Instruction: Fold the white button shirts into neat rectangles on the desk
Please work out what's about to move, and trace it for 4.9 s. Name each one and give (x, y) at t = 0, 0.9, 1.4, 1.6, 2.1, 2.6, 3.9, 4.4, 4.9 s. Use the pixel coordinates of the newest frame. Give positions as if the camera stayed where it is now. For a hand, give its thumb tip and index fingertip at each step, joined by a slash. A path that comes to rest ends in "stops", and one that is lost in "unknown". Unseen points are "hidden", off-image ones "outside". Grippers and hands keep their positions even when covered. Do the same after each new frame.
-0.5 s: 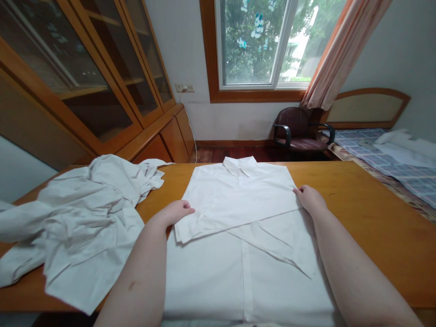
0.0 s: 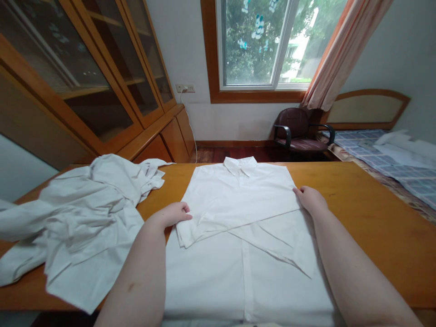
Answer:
left hand: (190, 219)/(188, 215) (192, 240)/(195, 238) (187, 245)/(189, 246) (185, 247)/(189, 247) (183, 248)/(185, 253) (181, 238)/(179, 237) (179, 240)/(184, 240) (179, 241)/(184, 239) (207, 218)/(205, 212)

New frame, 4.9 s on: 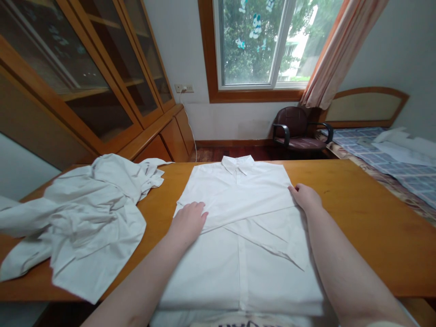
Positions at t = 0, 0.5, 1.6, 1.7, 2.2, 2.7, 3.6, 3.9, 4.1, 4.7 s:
left hand: (205, 214)/(203, 209) (222, 223)/(218, 201) (209, 220)/(209, 221) (209, 220)/(211, 221) (211, 218)/(211, 220) (214, 217)/(214, 220) (206, 216)/(214, 211) (208, 209)/(213, 206) (218, 215)/(225, 206) (224, 224)/(220, 204)
right hand: (290, 187)/(294, 193) (290, 187)/(294, 193) (265, 200)/(264, 203) (265, 200)/(264, 203) (246, 203)/(245, 204) (230, 210)/(231, 212) (232, 209)/(236, 210) (232, 209)/(236, 210) (232, 209)/(236, 207) (245, 200)/(247, 189)

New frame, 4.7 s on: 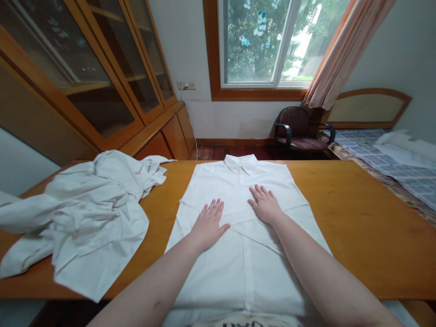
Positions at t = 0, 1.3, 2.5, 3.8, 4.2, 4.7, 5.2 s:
right hand: (249, 200)/(250, 188) (292, 186)/(300, 181) (289, 185)/(293, 178) (290, 177)/(297, 169) (302, 171)/(299, 168) (289, 180)/(287, 178) (302, 178)/(300, 174)

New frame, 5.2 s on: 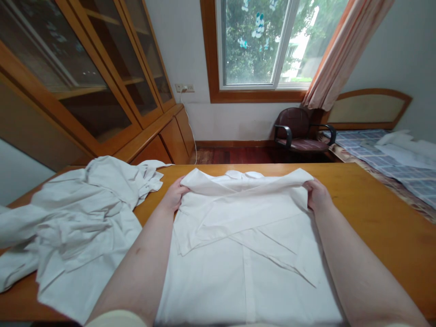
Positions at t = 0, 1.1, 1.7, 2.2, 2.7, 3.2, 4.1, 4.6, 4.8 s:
white button shirt: (245, 238) (243, 232) (243, 226) (243, 229) (243, 229) stops
left hand: (191, 190)/(192, 175) (198, 203)/(197, 192) (198, 188)/(198, 180) (184, 194)/(188, 188) (189, 183)/(189, 189) (196, 184)/(190, 174) (196, 198)/(189, 207) (216, 197)/(214, 184) (221, 201)/(220, 182)
right hand: (304, 183)/(302, 179) (281, 205)/(283, 202) (285, 185)/(283, 184) (297, 186)/(296, 185) (300, 182)/(303, 195) (286, 185)/(287, 179) (286, 197)/(294, 207) (267, 201)/(268, 190) (261, 205)/(264, 192)

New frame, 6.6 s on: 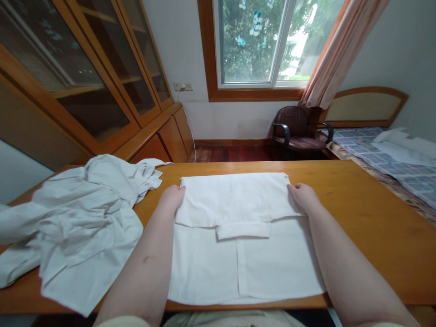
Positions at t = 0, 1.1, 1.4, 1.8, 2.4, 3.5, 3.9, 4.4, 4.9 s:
left hand: (185, 187)/(182, 192) (181, 189)/(178, 191) (186, 186)/(181, 182) (186, 187)/(181, 181) (186, 187)/(180, 181) stops
right hand: (288, 185)/(291, 192) (287, 187)/(289, 186) (284, 184)/(289, 178) (287, 178)/(286, 183) (284, 181)/(289, 176) (288, 179)/(293, 176) (289, 177)/(293, 176) (288, 180)/(285, 179) (286, 181)/(284, 179)

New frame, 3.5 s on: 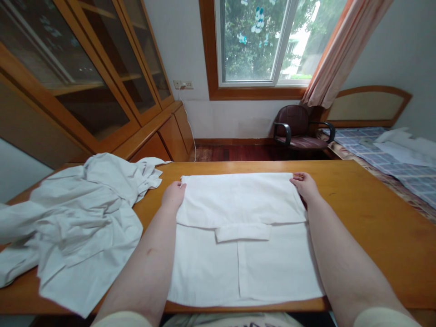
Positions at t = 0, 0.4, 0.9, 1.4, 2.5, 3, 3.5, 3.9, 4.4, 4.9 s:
left hand: (184, 184)/(183, 186) (182, 183)/(182, 186) (181, 184)/(181, 185) (180, 185)/(181, 184) (184, 194)/(181, 197) (181, 215)/(174, 208) (177, 217)/(170, 211) (174, 220)/(171, 211) (172, 218)/(169, 211) (172, 211)/(167, 205)
right hand: (289, 179)/(295, 176) (290, 178)/(295, 176) (289, 181)/(287, 179) (288, 181)/(285, 180) (292, 178)/(294, 181) (288, 187)/(294, 186) stops

